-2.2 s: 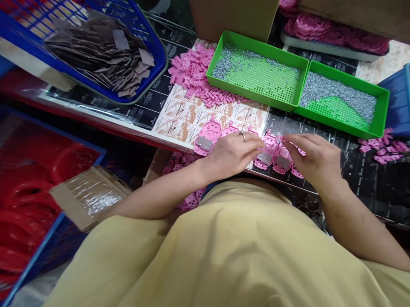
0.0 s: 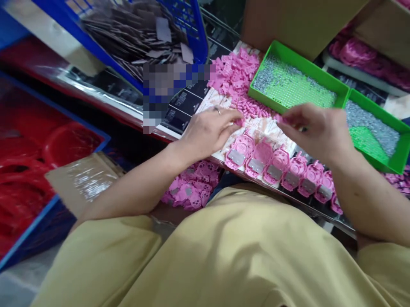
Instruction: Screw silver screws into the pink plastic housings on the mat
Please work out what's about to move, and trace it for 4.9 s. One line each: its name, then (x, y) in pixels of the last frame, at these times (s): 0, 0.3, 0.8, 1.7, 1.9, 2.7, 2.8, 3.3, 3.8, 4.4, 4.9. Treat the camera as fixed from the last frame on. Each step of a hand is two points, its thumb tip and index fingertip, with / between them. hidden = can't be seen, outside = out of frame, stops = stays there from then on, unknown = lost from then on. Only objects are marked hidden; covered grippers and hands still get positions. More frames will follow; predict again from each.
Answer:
small pink plastic piece: (279, 119) (287, 153) (282, 152) hidden hidden hidden hidden hidden hidden hidden hidden
small pink plastic piece: hidden hidden hidden hidden (234, 86) (242, 120) (247, 128) (250, 137) (254, 139) hidden hidden
left hand: (239, 126)/(243, 119) (271, 170)/(275, 172) (271, 174)/(273, 175) (228, 112)/(231, 115) (225, 94)/(231, 97) (241, 116)/(242, 119) (244, 124)/(245, 126) (248, 134)/(248, 135) (253, 137)/(251, 139) (225, 141)/(230, 141) (240, 170)/(240, 158)
right hand: (277, 122)/(280, 120) (291, 154)/(291, 152) (285, 156)/(284, 153) (278, 153)/(277, 150) (277, 152)/(276, 148) (267, 153)/(268, 148) (267, 152)/(268, 148) (265, 154)/(269, 150) (269, 148)/(270, 145) (259, 137)/(258, 136) (236, 139)/(233, 139)

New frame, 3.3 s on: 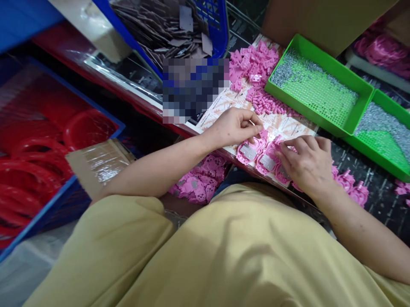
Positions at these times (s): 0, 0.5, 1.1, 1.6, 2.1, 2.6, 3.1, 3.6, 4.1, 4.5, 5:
small pink plastic piece: hidden hidden hidden hidden (295, 123) (289, 133) (270, 131) (258, 133) (258, 132) (258, 134) hidden
left hand: (261, 130)/(261, 131) (266, 132)/(264, 134) (238, 134)/(242, 136) (250, 165)/(250, 153) (252, 165)/(253, 153) (250, 166)/(253, 152) (252, 166)/(255, 151) (253, 166)/(255, 151) (253, 166)/(254, 153) (253, 167)/(256, 151) (266, 152)/(264, 134)
right hand: (276, 151)/(280, 147) (283, 145)/(283, 143) (272, 133)/(270, 133) (248, 134)/(244, 134) (291, 128)/(289, 125) (294, 136)/(285, 133) (276, 135)/(272, 132) (266, 140)/(262, 141) (266, 142)/(264, 144) (268, 137)/(267, 137) (278, 155)/(278, 145)

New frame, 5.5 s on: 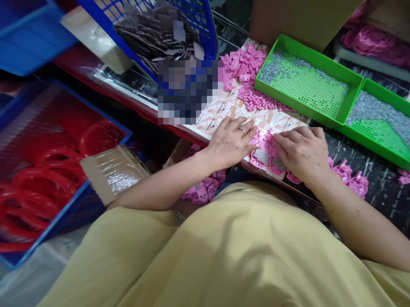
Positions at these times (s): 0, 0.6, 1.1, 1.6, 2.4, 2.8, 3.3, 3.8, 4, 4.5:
left hand: (252, 145)/(257, 130) (255, 145)/(258, 130) (254, 144)/(257, 129) (254, 145)/(256, 129) (254, 144)/(257, 129) (254, 144)/(257, 128) (254, 143)/(257, 127) (260, 150)/(265, 132) (266, 170)/(277, 151) (273, 165)/(285, 144)
right hand: (273, 142)/(274, 141) (271, 140)/(274, 139) (273, 136)/(276, 140) (269, 139)/(274, 143) (275, 139)/(273, 139) (271, 142)/(273, 141) (268, 141)/(270, 143) (318, 186)/(331, 171) (306, 196)/(318, 182) (322, 183)/(330, 172)

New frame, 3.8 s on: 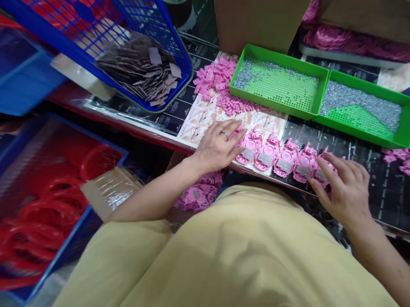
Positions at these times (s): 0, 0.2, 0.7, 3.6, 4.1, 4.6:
gray electric screwdriver: hidden hidden hidden outside (365, 7) outside
left hand: (244, 150)/(247, 133) (254, 168)/(261, 149) (261, 163)/(268, 141) (244, 135)/(246, 120) (249, 133)/(250, 119) (250, 134)/(250, 122)
right hand: (306, 177)/(313, 160) (298, 188)/(305, 173) (311, 173)/(315, 161) outside outside outside

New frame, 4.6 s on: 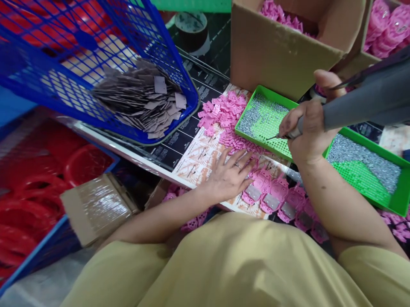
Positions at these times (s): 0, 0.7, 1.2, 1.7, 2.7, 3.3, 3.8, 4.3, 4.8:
gray electric screwdriver: (356, 107) (354, 104) (322, 150) (312, 150) (339, 115) (320, 159) (368, 125) (352, 116) (355, 168)
left hand: (252, 178)/(253, 164) (251, 178)/(251, 166) (254, 176)/(258, 162) (254, 176)/(257, 163) (253, 177)/(254, 161) (254, 176)/(256, 161) (252, 175)/(255, 160) (265, 197)/(268, 176) (267, 195)/(268, 177)
right hand: (312, 102)/(320, 79) (297, 103)/(295, 98) (323, 140)/(306, 66) (270, 144)/(264, 129) (310, 101)/(313, 90) (290, 143)/(290, 129) (360, 99)/(343, 67) (314, 107)/(315, 100) (378, 137)/(375, 89)

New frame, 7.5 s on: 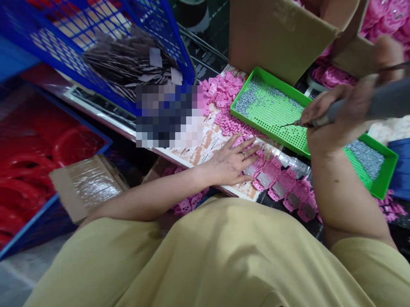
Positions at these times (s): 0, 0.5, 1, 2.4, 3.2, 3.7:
gray electric screwdriver: (365, 104) (341, 90) (341, 142) (349, 163) (329, 144) (395, 113)
left hand: (253, 178)/(258, 158) (257, 176)/(261, 154) (256, 175)/(260, 153) (268, 157)/(260, 154) (258, 168)/(258, 161) (274, 182)/(277, 168)
right hand: (367, 83)/(377, 56) (315, 76)/(315, 75) (340, 124)/(340, 95) (374, 166)/(374, 110) (286, 140)/(289, 125) (407, 86)/(407, 72)

